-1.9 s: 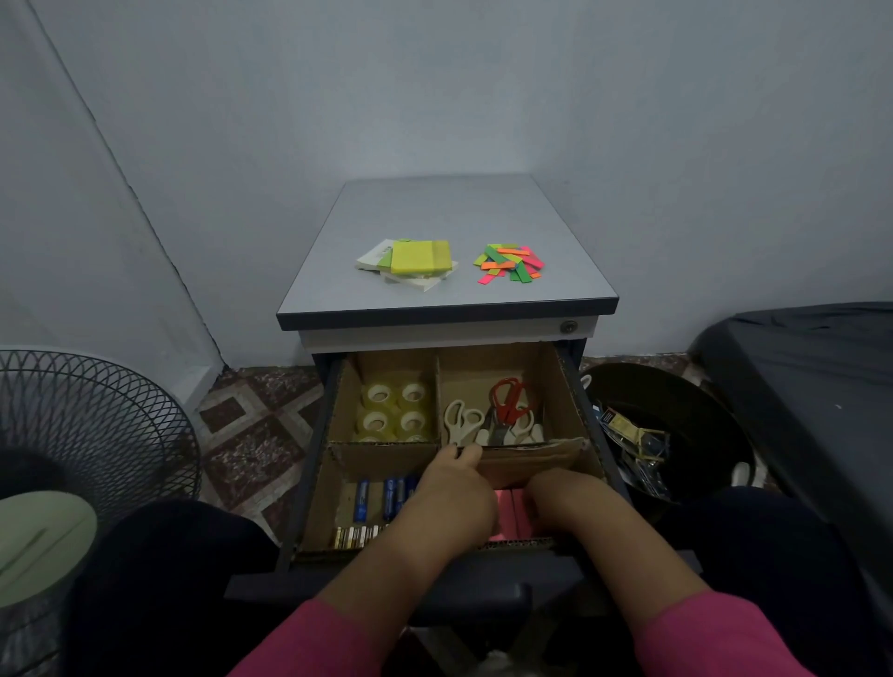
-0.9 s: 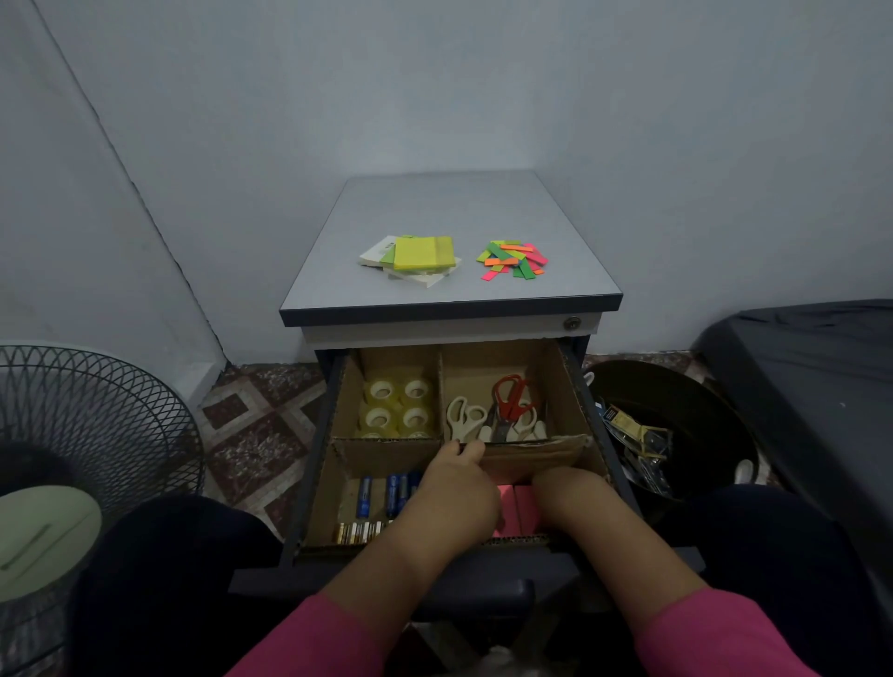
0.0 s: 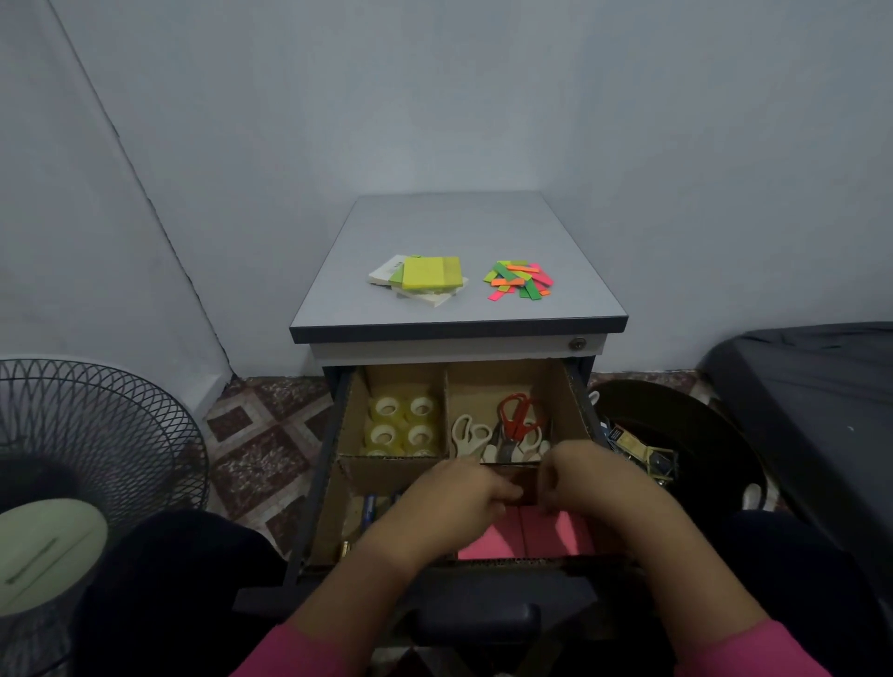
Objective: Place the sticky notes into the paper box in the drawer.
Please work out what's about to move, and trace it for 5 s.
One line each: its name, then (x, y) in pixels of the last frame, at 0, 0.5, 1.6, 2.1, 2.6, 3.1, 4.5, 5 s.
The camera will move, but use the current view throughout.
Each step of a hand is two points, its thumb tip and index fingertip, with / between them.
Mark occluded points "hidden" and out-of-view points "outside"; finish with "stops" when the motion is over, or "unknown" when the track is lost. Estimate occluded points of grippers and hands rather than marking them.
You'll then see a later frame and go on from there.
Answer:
green sticky note pad: (398, 275) hidden (414, 266) (459, 385) (497, 514) (502, 530) (512, 532) (489, 531)
yellow sticky note pad: (431, 272) (431, 272) (475, 254) (519, 367) (571, 509) (557, 530) (536, 532) (555, 530)
left hand: (503, 495)/(527, 484) (389, 274)/(397, 265) (374, 260)/(382, 263) (422, 382)/(436, 354) (483, 459)/(514, 457) (483, 479)/(512, 478) (482, 518)/(496, 525) (476, 414)/(492, 410)
right hand: (542, 501)/(542, 496) (486, 293)/(481, 308) (501, 269)/(501, 262) (548, 354)/(538, 348) (587, 475)/(558, 465) (591, 475)/(574, 478) (553, 533)/(541, 509) (509, 432)/(506, 434)

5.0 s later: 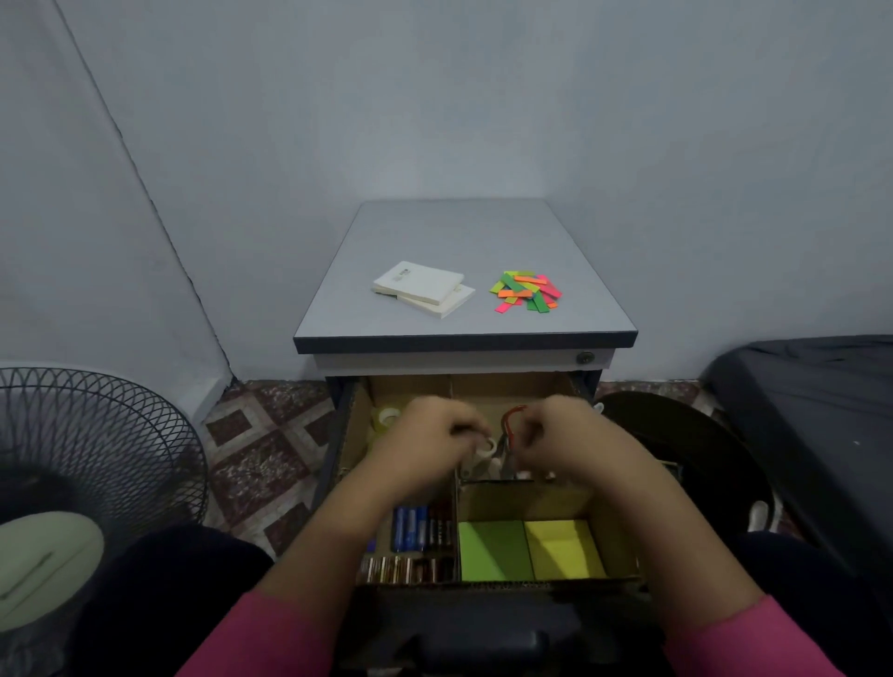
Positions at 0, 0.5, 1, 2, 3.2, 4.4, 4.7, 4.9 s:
white notepad with printed logo: (419, 281) (424, 281) (408, 279) (480, 419) (482, 473) (511, 533) (504, 536) (512, 547)
plain white notepad: (446, 300) (429, 305) (441, 306) (545, 432) (567, 539) (575, 549) (568, 550) (561, 550)
left hand: (483, 432)/(500, 428) (378, 267)/(371, 299) (373, 271)/(360, 271) (450, 411)/(431, 416) (454, 478)/(467, 449) (489, 516)/(514, 504) (493, 505)/(513, 498) (498, 513)/(505, 513)
right hand: (517, 451)/(514, 453) (445, 289)/(455, 304) (435, 305)/(467, 293) (557, 414)/(539, 404) (589, 501)/(598, 503) (596, 496)/(595, 506) (585, 520)/(580, 511) (578, 542)/(569, 529)

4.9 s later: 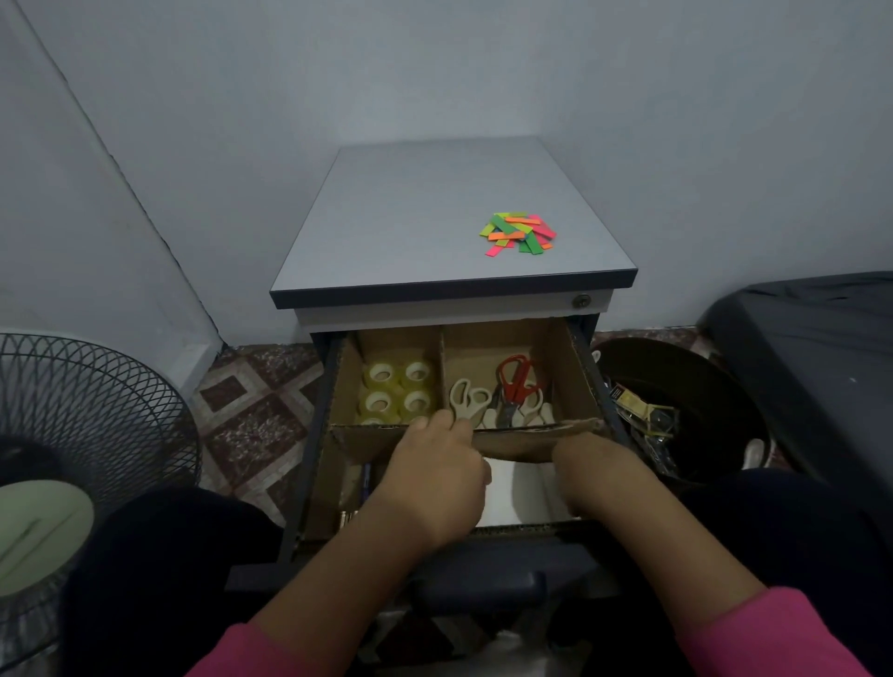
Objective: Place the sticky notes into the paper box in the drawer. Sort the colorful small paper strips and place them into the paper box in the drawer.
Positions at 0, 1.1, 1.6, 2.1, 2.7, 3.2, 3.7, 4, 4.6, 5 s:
pile of multicolored paper strips: (518, 233) (518, 233) (518, 233) (518, 233) (518, 233) (517, 229) (464, 219) (437, 218) stops
left hand: (491, 459)/(500, 460) (463, 481)/(500, 477) (467, 484)/(498, 480) (466, 485)/(499, 479) (486, 389)/(507, 381) (513, 247)/(480, 218) (449, 222)/(449, 217) (409, 207)/(413, 188) (435, 219)/(431, 212) (412, 201)/(416, 208)
right hand: (574, 484)/(565, 473) (554, 502)/(548, 479) (554, 494)/(551, 483) (555, 506)/(550, 486) (516, 415)/(518, 411) (543, 246)/(565, 219) (479, 225)/(476, 217) (464, 208)/(458, 194) (449, 218)/(451, 211) (467, 204)/(469, 198)

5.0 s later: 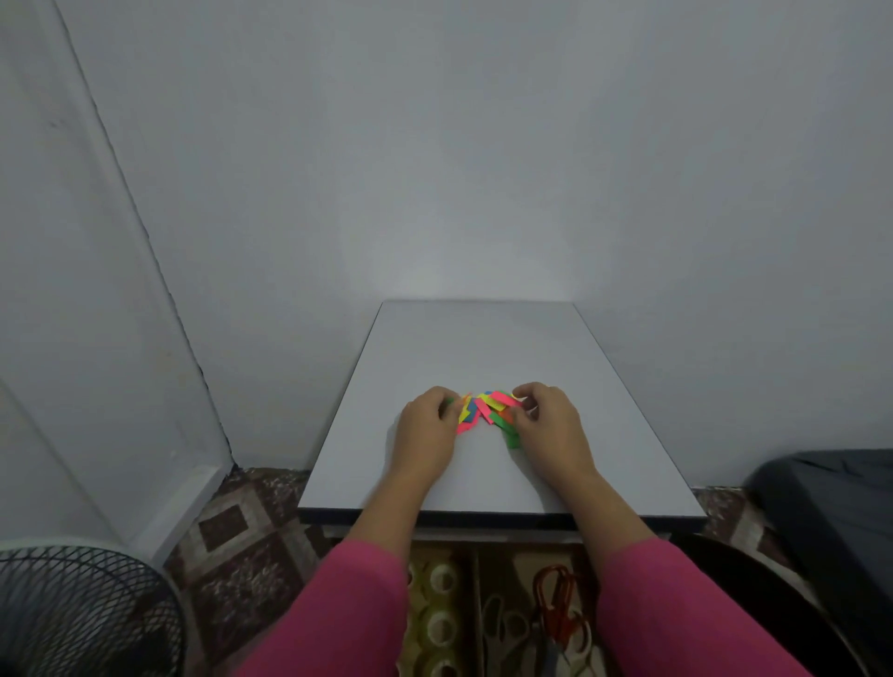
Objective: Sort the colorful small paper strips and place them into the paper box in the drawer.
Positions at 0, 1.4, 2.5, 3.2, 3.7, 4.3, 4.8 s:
left hand: (456, 399)/(459, 404) (459, 408)/(462, 397) (470, 407)/(470, 418) (457, 393)/(458, 410) (462, 409)/(464, 409) (452, 407)/(458, 411) (454, 405)/(457, 408)
right hand: (512, 403)/(513, 393) (489, 419)/(483, 402) (497, 404)/(491, 395) (506, 395)/(503, 392) (493, 387)/(485, 383) (514, 383)/(506, 391) (480, 398)/(472, 393)

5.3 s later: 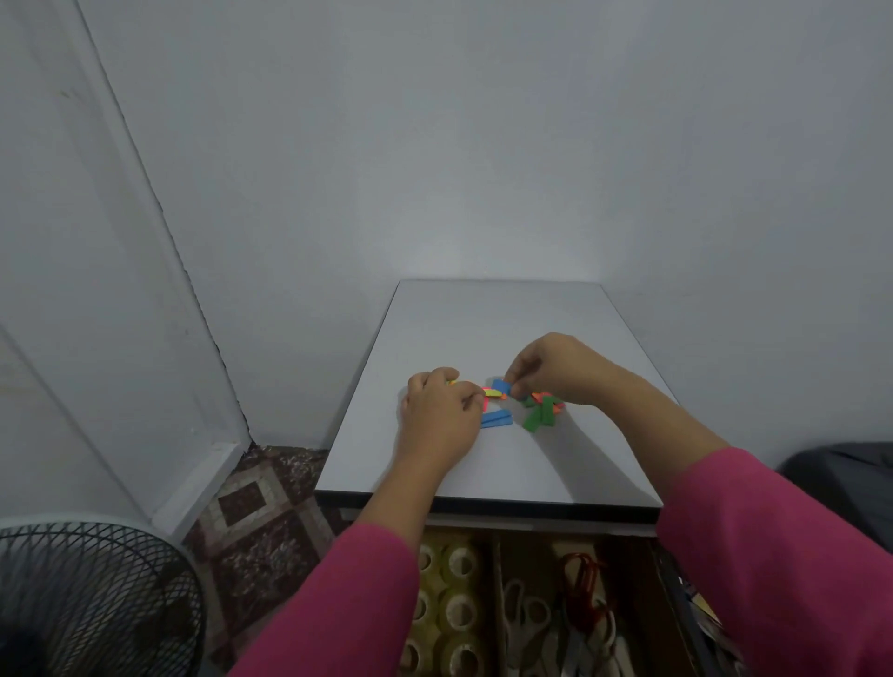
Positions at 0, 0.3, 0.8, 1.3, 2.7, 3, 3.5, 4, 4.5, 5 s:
bunch of blue paper strips: (497, 417) (497, 417) (497, 417) (497, 417) (500, 415) (516, 383) (568, 446) outside outside outside
small bunch of blue paper strips: hidden hidden hidden hidden hidden (494, 408) (511, 403) (599, 643) outside outside
left hand: (473, 388)/(480, 391) (471, 389)/(480, 389) (474, 390)/(483, 387) (477, 393)/(484, 391) (490, 410)/(486, 412) (481, 393)/(479, 395) (491, 400)/(486, 398) (571, 628)/(580, 644) outside outside
right hand: (512, 392)/(505, 388) (557, 357)/(546, 357) (528, 368)/(527, 364) (514, 391)/(514, 392) (504, 402)/(511, 406) (523, 385)/(529, 399) (556, 432)/(558, 434) outside outside outside

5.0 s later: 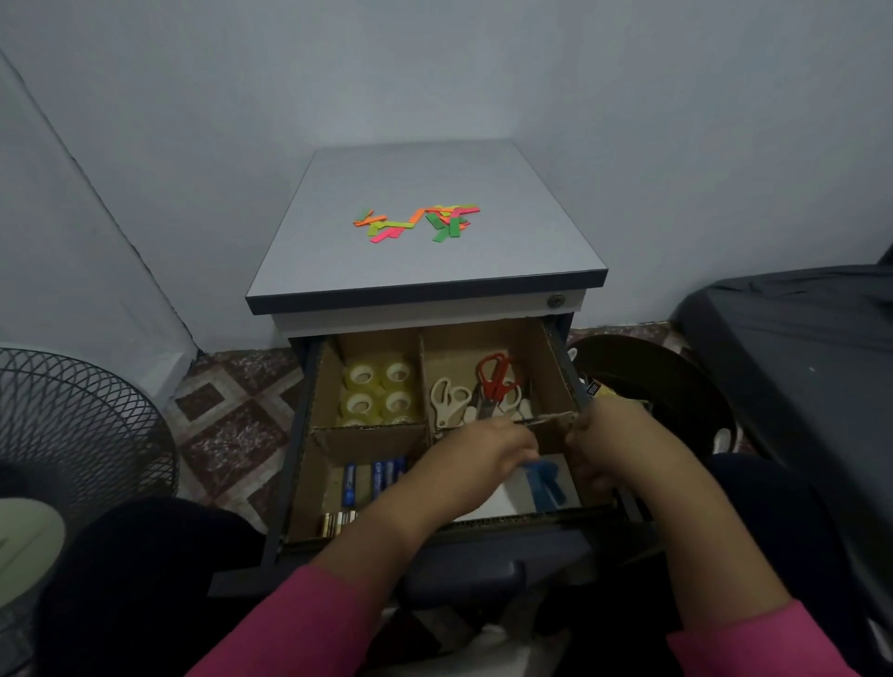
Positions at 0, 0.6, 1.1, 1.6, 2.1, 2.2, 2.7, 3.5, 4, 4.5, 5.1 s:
bunch of blue paper strips: (546, 484) (546, 484) (532, 479) (499, 483) (456, 483) (455, 485) (447, 484) stops
left hand: (532, 446)/(533, 448) (529, 459)/(562, 452) (459, 433)/(479, 422) (433, 407)/(451, 399) (429, 408)/(445, 400) (431, 408)/(446, 400) (432, 409)/(448, 402) stops
right hand: (573, 434)/(578, 442) (561, 459)/(562, 457) (543, 472)/(542, 476) (518, 486)/(501, 462) (467, 484)/(456, 463) (468, 479)/(459, 464) (448, 480)/(448, 462) (547, 460)/(550, 456) (493, 498)/(482, 472) (469, 479)/(462, 460) (456, 487)/(451, 459)

